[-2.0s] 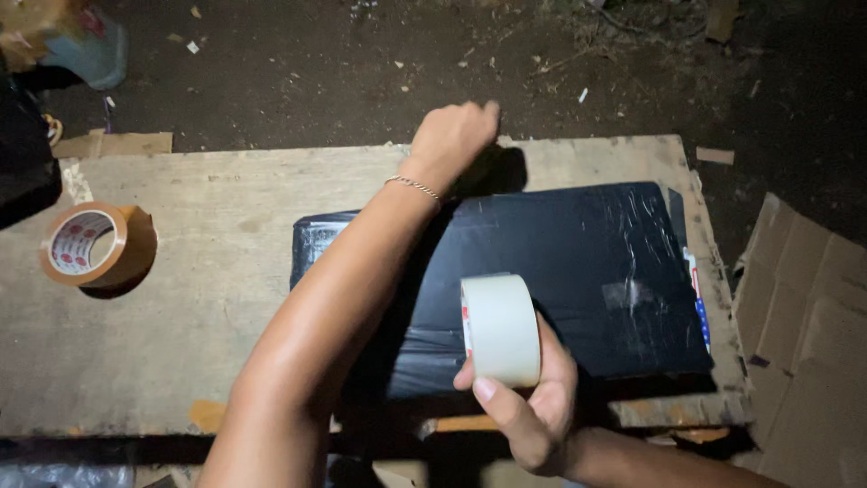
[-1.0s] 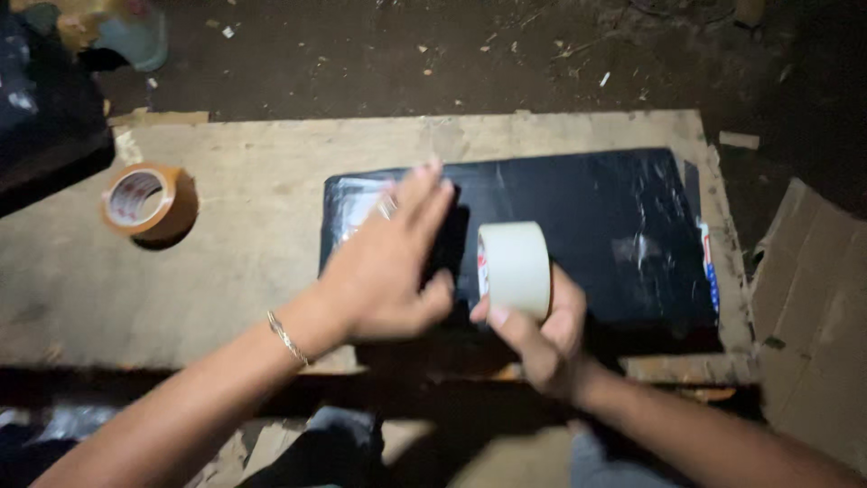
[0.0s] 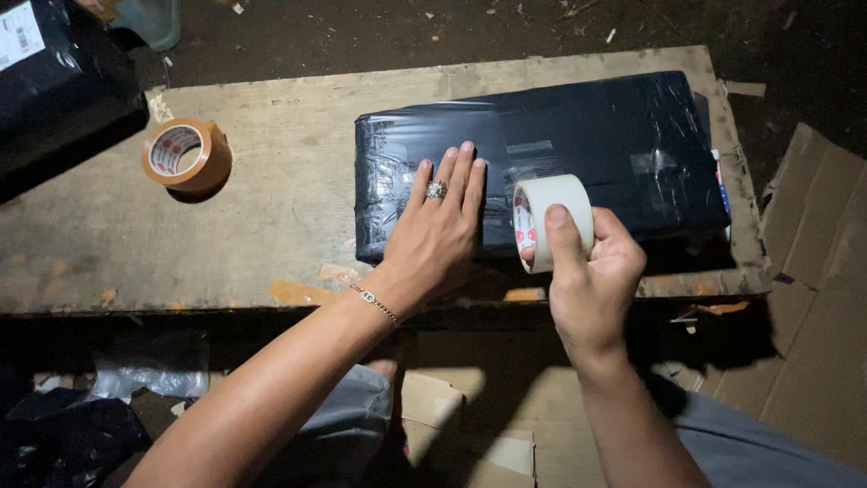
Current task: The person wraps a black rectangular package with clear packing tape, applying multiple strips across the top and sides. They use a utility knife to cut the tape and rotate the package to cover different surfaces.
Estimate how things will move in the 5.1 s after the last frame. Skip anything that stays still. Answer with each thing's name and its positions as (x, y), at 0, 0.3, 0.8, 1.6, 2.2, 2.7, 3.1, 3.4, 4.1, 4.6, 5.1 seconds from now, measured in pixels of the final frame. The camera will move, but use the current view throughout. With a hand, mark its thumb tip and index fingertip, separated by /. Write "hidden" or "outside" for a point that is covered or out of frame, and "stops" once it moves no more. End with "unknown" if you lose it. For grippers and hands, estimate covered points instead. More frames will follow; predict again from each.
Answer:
black plastic-wrapped package: (536, 171) (536, 171) (536, 171) (536, 171) (536, 171) (540, 170) (541, 187) (533, 197) (532, 209) (527, 204) (505, 214)
clear packing tape roll: (551, 222) (560, 250) (589, 295) (555, 302) (562, 309) (552, 304) (559, 338) (563, 352) (551, 342) (544, 334) (535, 327)
left hand: (466, 212)/(474, 156) (464, 219)/(472, 161) (466, 219)/(475, 158) (472, 227)/(495, 178) (594, 274)/(543, 162) (555, 111)/(491, 99) (538, 111)/(513, 106) (541, 124)/(515, 117) (456, 222)/(500, 179) (453, 263)/(484, 181) (428, 283)/(338, 257)
right hand: (559, 209)/(548, 215) (564, 229)/(552, 243) (591, 280)/(574, 299) (558, 301)/(543, 310) (564, 294)/(552, 300) (557, 298)/(540, 304) (563, 323)/(551, 343) (553, 334)/(546, 357) (534, 320)/(534, 342) (535, 320)/(528, 337) (521, 322)/(518, 333)

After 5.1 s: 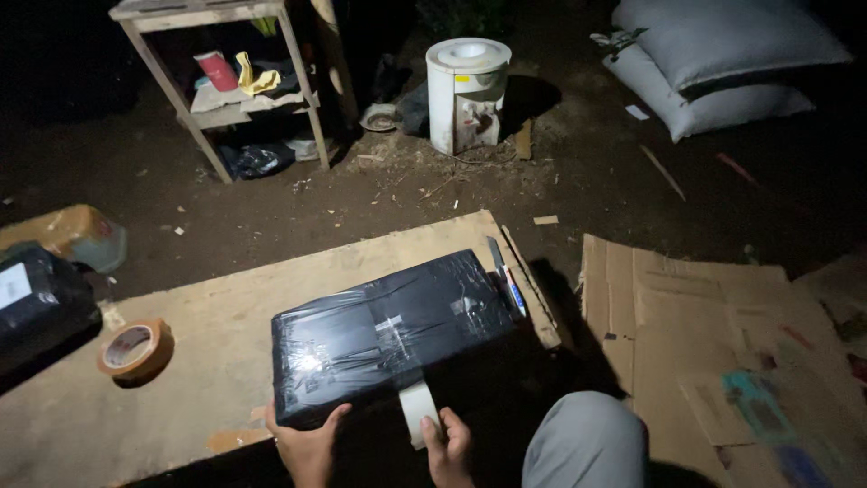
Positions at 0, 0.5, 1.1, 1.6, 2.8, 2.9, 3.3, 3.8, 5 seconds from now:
black plastic-wrapped package: (393, 339) (394, 341) (400, 322) (401, 331) (395, 316) (395, 316) (416, 319) (407, 318) (409, 319)
red, white and blue utility knife: (509, 279) (509, 279) (509, 279) (509, 279) (166, 399) (189, 402) stops
left hand: (344, 406)/(270, 403) (341, 408)/(270, 406) (298, 370)/(265, 372) (285, 377)/(282, 375) (173, 415)/(165, 420) (184, 414)/(180, 430) (227, 383)/(220, 380) (291, 372)/(299, 375) (290, 322)/(221, 332)
right hand: (422, 419)/(425, 431) (414, 426)/(421, 418) (418, 442)/(424, 433) (522, 353)/(524, 352) (427, 343)/(423, 330) (474, 323)/(473, 314) (538, 312)/(539, 310) (511, 317)/(513, 302) (428, 370)/(448, 324)

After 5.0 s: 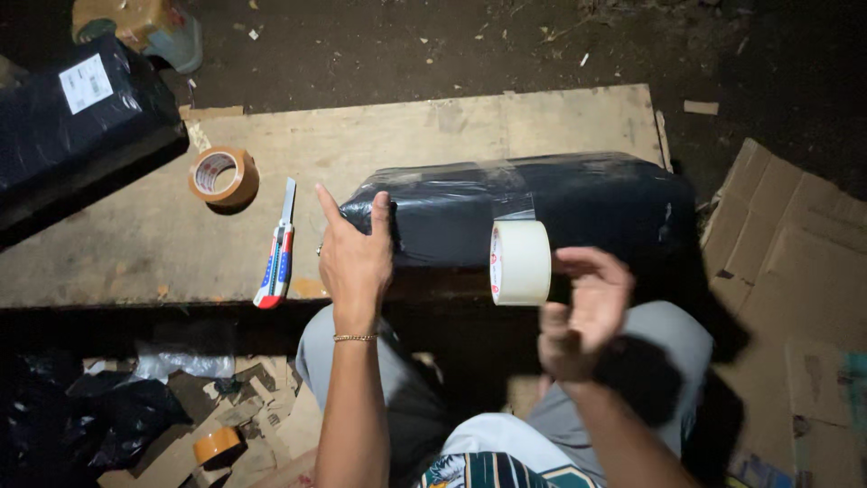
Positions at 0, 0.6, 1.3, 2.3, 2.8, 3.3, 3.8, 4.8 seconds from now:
black plastic-wrapped package: (515, 214) (514, 170) (512, 164) (507, 122) (501, 113) (507, 169) (508, 216) (511, 222)
clear packing tape roll: (520, 262) (517, 157) (519, 240) (503, 166) (496, 75) (502, 150) (508, 206) (543, 291)
left hand: (385, 195)/(308, 187) (430, 169)/(450, 87) (479, 174)/(464, 86) (471, 138)/(516, 51) (476, 62)/(479, 45) (487, 124)/(483, 109) (489, 278)/(462, 215) (466, 259)/(471, 210)
right hand: (552, 310)/(585, 254) (511, 148)/(505, 156) (537, 225)/(515, 245) (512, 145)/(497, 161) (505, 51)/(496, 71) (498, 154)/(504, 156) (509, 208)/(502, 208) (556, 283)/(544, 285)

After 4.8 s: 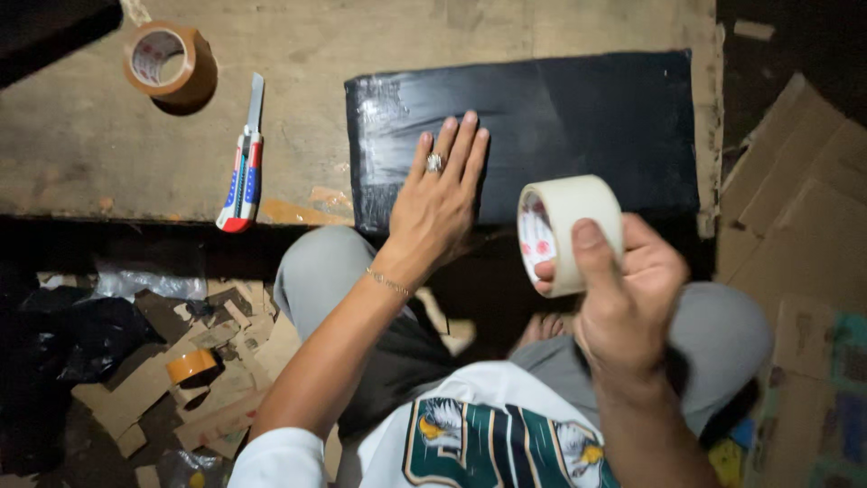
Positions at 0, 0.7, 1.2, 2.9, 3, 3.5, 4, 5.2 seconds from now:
black plastic-wrapped package: (523, 142) (523, 142) (523, 142) (523, 142) (523, 142) (523, 142) (537, 147) (539, 126)
clear packing tape roll: (569, 236) (535, 308) (527, 307) (511, 271) (513, 274) (517, 281) (504, 272) (545, 195)
left hand: (468, 188)/(481, 127) (487, 238)/(450, 132) (486, 242)/(455, 126) (528, 53)/(512, 5) (509, 189)/(511, 104) (452, 239)/(479, 135) (351, 199)/(358, 218) (348, 91)/(358, 121)
right hand: (587, 227)/(568, 228) (546, 306)/(527, 313) (539, 304)/(521, 310) (517, 269)/(506, 274) (516, 268)/(506, 274) (525, 282)/(514, 283) (512, 267)/(499, 269) (546, 186)/(529, 195)

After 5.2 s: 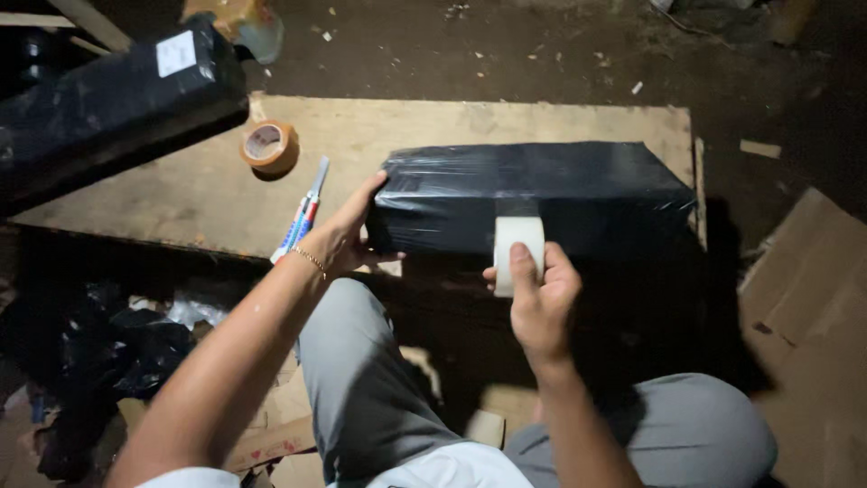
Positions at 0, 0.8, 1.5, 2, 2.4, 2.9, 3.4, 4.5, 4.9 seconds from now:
black plastic-wrapped package: (534, 210) (517, 133) (525, 141) (524, 127) (522, 122) (522, 115) (522, 93) (510, 204) (509, 208)
clear packing tape roll: (519, 255) (533, 104) (559, 19) (524, 215) (518, 215) (521, 181) (522, 108) (511, 201) (511, 227)
left hand: (382, 172)/(391, 197) (494, 192)/(479, 63) (499, 158)/(494, 74) (494, 171)/(492, 63) (500, 120)/(533, 41) (498, 121)/(549, 55) (503, 55)/(502, 23) (486, 197)/(486, 146) (487, 259)/(469, 176)
right hand: (518, 246)/(509, 256) (538, 57)/(524, 84) outside (532, 203)/(515, 202) (522, 207)/(513, 207) (523, 174)/(515, 178) (528, 77)/(514, 95) (508, 195)/(502, 196) (515, 196)/(509, 213)

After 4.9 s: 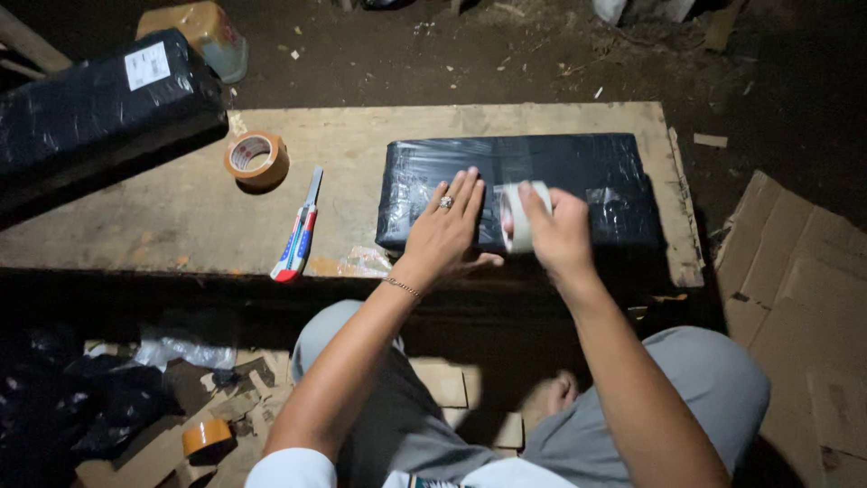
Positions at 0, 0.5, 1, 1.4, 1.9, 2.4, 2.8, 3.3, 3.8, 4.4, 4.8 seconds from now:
clear packing tape roll: (523, 217) (531, 278) (533, 349) (526, 356) (521, 358) (514, 347) (505, 351) (504, 356) (528, 348) (546, 347) (538, 342)
left hand: (496, 253)/(476, 170) (500, 261)/(485, 160) (503, 266)/(482, 160) (501, 266)/(479, 159) (500, 266)/(479, 160) (509, 300)/(529, 221) (567, 219)/(516, 143) (522, 143)/(510, 129) (531, 332)/(514, 308) (550, 332)/(547, 317) (537, 337)/(534, 326)
right hand: (526, 186)/(518, 205) (536, 248)/(527, 260) (546, 337)/(531, 353) (537, 348)/(522, 361) (532, 354)/(517, 368) (519, 346)/(509, 357) (509, 351)/(503, 367) (514, 354)/(510, 374) (552, 345)/(556, 341) (293, 242)/(333, 219) (322, 252)/(318, 224)

